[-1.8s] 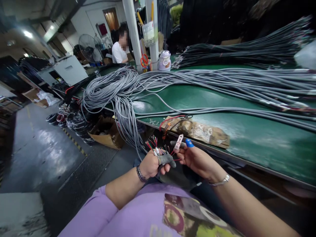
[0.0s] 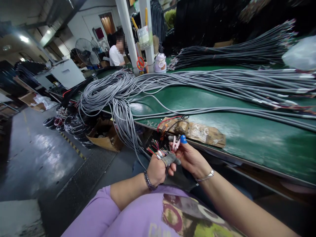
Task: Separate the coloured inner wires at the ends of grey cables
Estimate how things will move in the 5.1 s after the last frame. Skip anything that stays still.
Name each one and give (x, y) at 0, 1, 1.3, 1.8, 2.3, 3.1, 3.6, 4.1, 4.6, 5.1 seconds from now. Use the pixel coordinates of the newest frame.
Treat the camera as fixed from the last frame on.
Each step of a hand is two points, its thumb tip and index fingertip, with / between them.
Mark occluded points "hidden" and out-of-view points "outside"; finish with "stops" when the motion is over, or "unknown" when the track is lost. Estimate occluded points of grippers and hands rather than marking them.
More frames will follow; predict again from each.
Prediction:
grey cables with coloured wire ends: (161, 153) (161, 154) (161, 155) (159, 151) (160, 152) (154, 158) (166, 170) (168, 167) (168, 167) (169, 172)
left hand: (176, 154)/(176, 163) (174, 152)/(176, 161) (174, 154)/(174, 162) (170, 149)/(168, 156) (171, 150)/(168, 157) (163, 153)/(170, 155) unknown
right hand: (180, 136)/(173, 141) (183, 137)/(172, 143) (184, 136)/(174, 141) (181, 136)/(174, 141) (183, 137)/(172, 142) (187, 144)/(180, 148) (171, 172)/(167, 168) (176, 167)/(175, 166) (176, 166)/(177, 168) (171, 169)/(176, 170)

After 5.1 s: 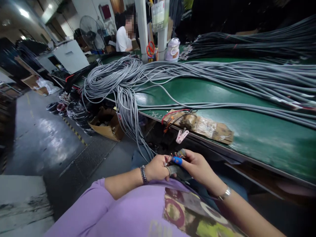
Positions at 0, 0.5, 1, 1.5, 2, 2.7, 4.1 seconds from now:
grey cables with coloured wire ends: (170, 163) (165, 155) (165, 155) (165, 155) (164, 155) (165, 156) (168, 151)
left hand: (184, 169)/(175, 170) (172, 152)/(170, 160) (172, 153)/(169, 163) (172, 152)/(169, 161) (171, 155)/(168, 160) (172, 154)/(169, 161) (178, 149)/(173, 156)
right hand: (173, 159)/(177, 161) (175, 155)/(178, 160) (176, 151)/(174, 154) (173, 151)/(175, 155) (172, 149)/(171, 151) (172, 150)/(173, 154) (191, 128)/(179, 137)

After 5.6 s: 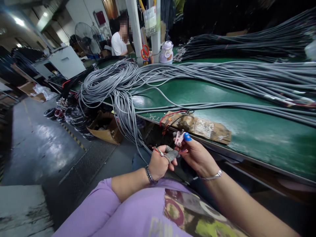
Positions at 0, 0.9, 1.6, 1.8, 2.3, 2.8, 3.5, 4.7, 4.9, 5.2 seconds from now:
grey cables with coloured wire ends: (168, 153) (168, 160) (167, 154) (168, 153) (169, 154) (167, 158) (164, 155) (170, 152) (168, 153) (167, 155)
left hand: (176, 151)/(174, 157) (181, 163)/(175, 165) (176, 151)/(173, 157) (178, 150)/(174, 156) (179, 150)/(174, 157) (175, 155)/(171, 161) (170, 152)/(169, 157) (179, 148)/(176, 154) (178, 149)/(174, 155) (175, 152)/(172, 157)
right hand: (185, 133)/(178, 138) (172, 154)/(176, 158) (183, 135)/(177, 143) (185, 133)/(179, 143) (188, 130)/(176, 138) (178, 155)/(178, 158) (175, 154)/(175, 156) (187, 129)/(177, 138) (189, 130)/(178, 139) (184, 132)/(177, 138)

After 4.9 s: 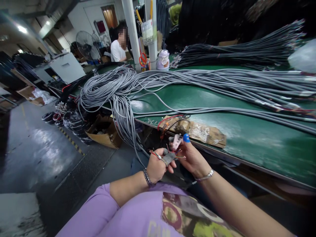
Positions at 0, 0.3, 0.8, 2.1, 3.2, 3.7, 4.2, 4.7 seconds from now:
grey cables with coloured wire ends: (166, 157) (165, 160) (165, 155) (165, 156) (166, 164) (165, 156) (168, 156) (167, 163)
left hand: (175, 153)/(172, 160) (172, 156)/(170, 161) (170, 151)/(170, 157) (171, 153)/(170, 158) (176, 163)/(171, 167) (172, 154)/(170, 159) (176, 153)/(173, 158) (178, 163)/(173, 165)
right hand: (186, 134)/(175, 143) (181, 136)/(175, 142) (181, 138)/(177, 145) (182, 134)/(174, 141) (170, 157)/(173, 161) (185, 136)/(176, 143) (182, 131)/(174, 140) (173, 153)/(174, 156)

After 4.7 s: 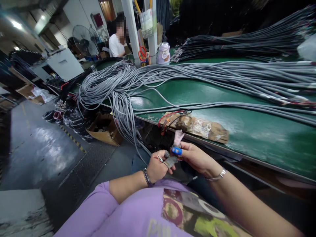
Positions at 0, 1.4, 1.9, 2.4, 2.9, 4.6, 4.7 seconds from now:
grey cables with coloured wire ends: (168, 159) (163, 155) (163, 156) (160, 153) (164, 149) (167, 152) (167, 152)
left hand: (179, 159)/(174, 162) (169, 153)/(169, 160) (170, 153)/(169, 161) (164, 150)/(165, 157) (173, 148)/(173, 156) (176, 148)/(177, 156) (176, 148)/(177, 156)
right hand: (174, 150)/(175, 153) (169, 152)/(171, 155) (169, 151)/(170, 156) (183, 145)/(177, 150) (182, 134)/(177, 143) stops

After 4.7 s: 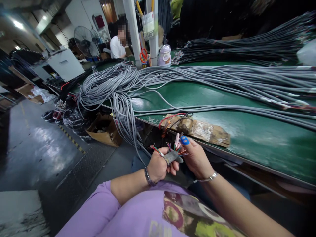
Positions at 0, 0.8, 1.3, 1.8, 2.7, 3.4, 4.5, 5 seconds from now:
grey cables with coloured wire ends: (169, 155) (168, 158) (166, 153) (167, 154) (168, 162) (168, 153) (165, 154) (168, 152)
left hand: (178, 151)/(178, 159) (175, 155)/(176, 163) (174, 150)/(174, 156) (175, 151)/(175, 158) (181, 164)/(175, 170) (175, 150)/(176, 158) (170, 150)/(173, 156) (174, 149)/(176, 155)
right hand: (184, 137)/(180, 146) (189, 133)/(176, 140) (185, 137)/(177, 143) (184, 134)/(176, 140) (173, 159)/(174, 161) (183, 136)/(178, 144) (182, 136)/(177, 142) (185, 135)/(174, 141)

